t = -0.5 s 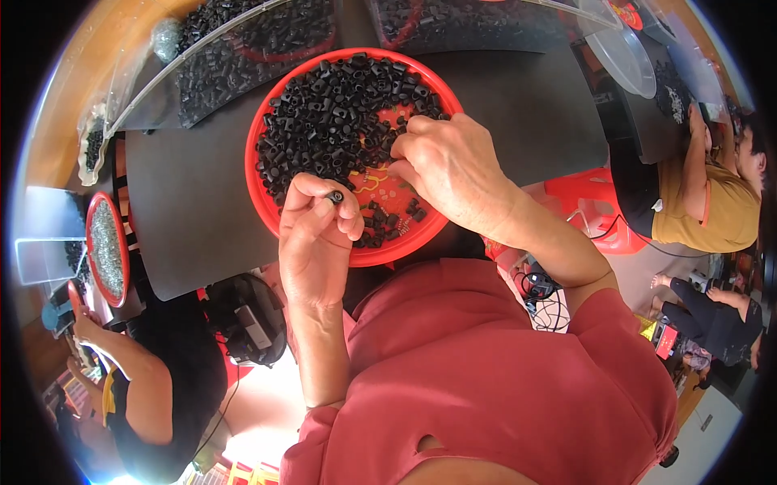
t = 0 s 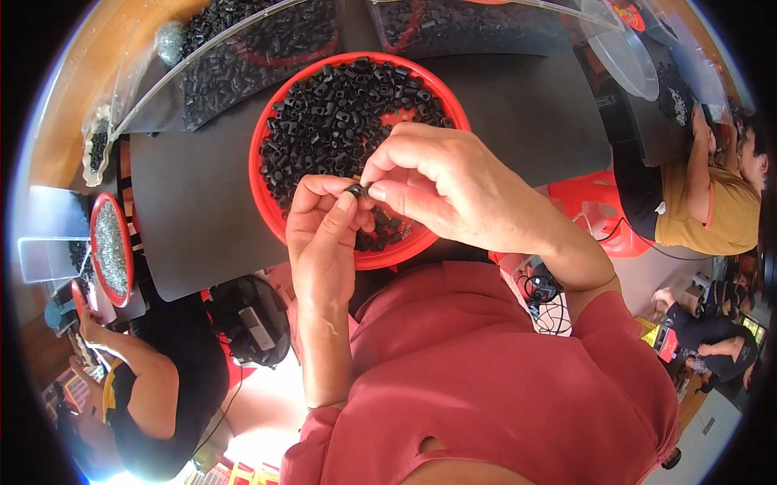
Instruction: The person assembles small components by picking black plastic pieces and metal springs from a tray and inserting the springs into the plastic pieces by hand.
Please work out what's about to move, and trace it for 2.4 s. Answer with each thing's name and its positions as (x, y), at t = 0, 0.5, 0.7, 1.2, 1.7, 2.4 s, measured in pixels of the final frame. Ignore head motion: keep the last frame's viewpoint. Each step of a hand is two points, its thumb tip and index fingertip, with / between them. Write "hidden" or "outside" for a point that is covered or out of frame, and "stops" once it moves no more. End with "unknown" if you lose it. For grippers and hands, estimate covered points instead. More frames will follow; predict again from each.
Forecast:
left hand: (342, 196)/(342, 184) (351, 196)/(350, 185) (352, 199)/(350, 191) (357, 201)/(355, 191) (356, 202)/(356, 195) (344, 197)/(343, 190)
right hand: (384, 191)/(383, 176) (382, 186)/(382, 175) (382, 192)/(380, 182) (389, 192)/(389, 198) (387, 198)/(386, 202) (368, 189)/(354, 179)

